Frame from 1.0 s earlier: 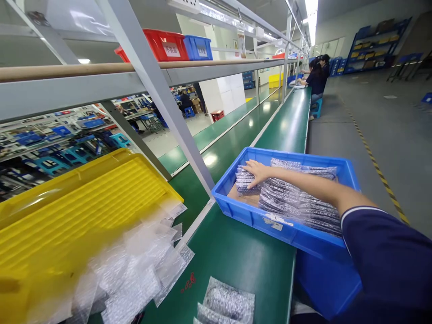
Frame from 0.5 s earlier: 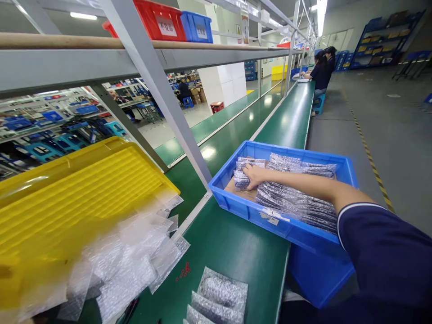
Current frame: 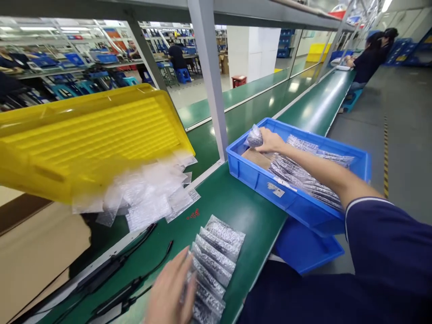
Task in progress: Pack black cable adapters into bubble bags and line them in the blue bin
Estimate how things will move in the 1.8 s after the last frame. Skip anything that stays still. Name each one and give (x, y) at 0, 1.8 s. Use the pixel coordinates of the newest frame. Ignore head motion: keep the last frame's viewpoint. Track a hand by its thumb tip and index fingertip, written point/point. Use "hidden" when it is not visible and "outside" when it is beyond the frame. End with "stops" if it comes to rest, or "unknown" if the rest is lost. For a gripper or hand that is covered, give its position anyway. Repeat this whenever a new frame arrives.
bunch of bubble-bagged adapters: (254, 137) (233, 232)
row of bubble-bagged adapters: (215, 261) (228, 251)
left hand: (196, 280)/(198, 255) (238, 230)/(234, 224)
right hand: (256, 149)/(260, 133) (267, 150)/(265, 135)

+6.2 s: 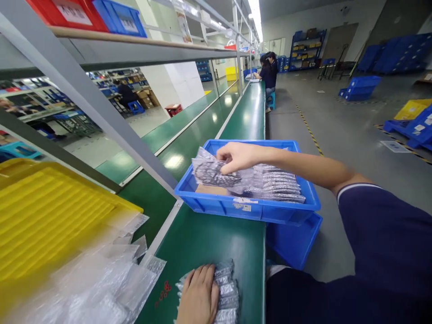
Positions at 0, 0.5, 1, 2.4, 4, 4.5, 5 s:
bunch of bubble-bagged adapters: (215, 171) (210, 259) (213, 252) (218, 261) hidden hidden hidden
bunch of bubble-bagged adapters: (247, 184) (247, 184) (247, 184) (239, 182) (223, 243) (223, 236) (225, 248)
left hand: (211, 279)/(216, 267) (211, 294)/(217, 278) (213, 293)/(218, 279) (208, 263)/(211, 250) (210, 234)/(214, 228) (217, 226)/(218, 232) (220, 234)/(222, 240)
right hand: (223, 173)/(225, 170) (208, 268)/(208, 254) (210, 262)/(206, 242) (242, 195)/(240, 180) (222, 243)/(216, 230) (247, 186)/(240, 156) (245, 185)/(240, 156)

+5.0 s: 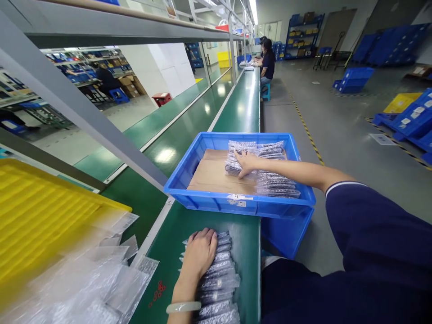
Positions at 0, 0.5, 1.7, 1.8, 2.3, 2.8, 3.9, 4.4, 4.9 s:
bunch of bubble-bagged adapters: (219, 243) (219, 243) (215, 264) (216, 264) (219, 254) hidden hidden hidden hidden
bunch of bubble-bagged adapters: (237, 164) (239, 164) (191, 232) (199, 229) (214, 226) (220, 217) (218, 222) (220, 225) hidden
bunch of bubble-bagged adapters: (242, 147) (242, 147) (242, 147) (242, 147) (242, 147) (241, 150) (193, 143) (210, 205) (216, 193)
left hand: (214, 233)/(217, 238) (216, 240)/(217, 245) (223, 254)/(222, 253) (224, 256)/(224, 255) (210, 242)/(213, 242) (225, 218)/(220, 206) (228, 216)/(220, 219) (225, 220)/(218, 217) (225, 212)/(221, 205)
right hand: (240, 181)/(235, 151) (240, 178)/(233, 150) (201, 246)/(174, 215) (209, 242)/(187, 212) (202, 226)/(201, 215) (239, 164)/(240, 144) (203, 158)/(203, 139) (209, 210)/(204, 193) (260, 165)/(254, 159)

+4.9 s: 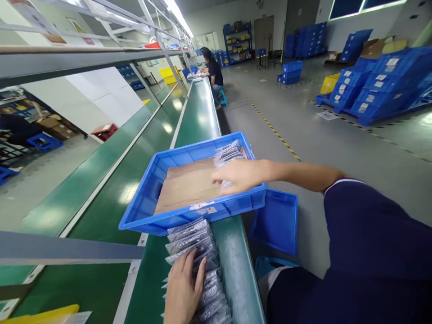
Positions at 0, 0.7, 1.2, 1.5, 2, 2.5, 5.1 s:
bunch of bubble-bagged adapters: (234, 181) (234, 181) (242, 185) (241, 186) (229, 178) (162, 192) hidden
bunch of bubble-bagged adapters: (232, 163) (232, 163) (232, 163) (232, 163) (232, 163) (232, 163) (227, 175)
left hand: (205, 261)/(198, 252) (232, 197)/(234, 188) (225, 200)/(231, 184) (224, 197)/(224, 196) (214, 172)/(219, 176) (135, 191)/(136, 200) unknown
right hand: (222, 196)/(216, 189) (243, 168)/(245, 171) (240, 170)/(240, 171) (234, 188)/(235, 180) (230, 189)/(220, 176) (179, 204)/(144, 171) (240, 183)/(229, 168)

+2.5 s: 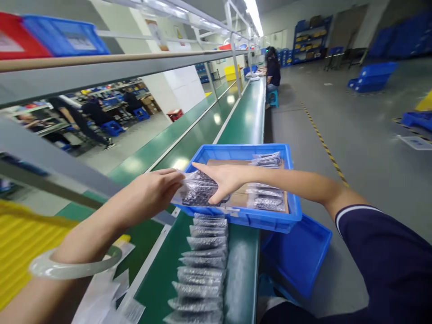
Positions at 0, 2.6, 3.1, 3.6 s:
bunch of bubble-bagged adapters: (200, 188) hidden hidden (148, 273)
bunch of bubble-bagged adapters: (265, 195) (258, 184) (254, 187) (252, 188)
right hand: (211, 202)/(193, 163) (269, 197)/(262, 178) (270, 198)/(263, 178) (269, 197)/(266, 179)

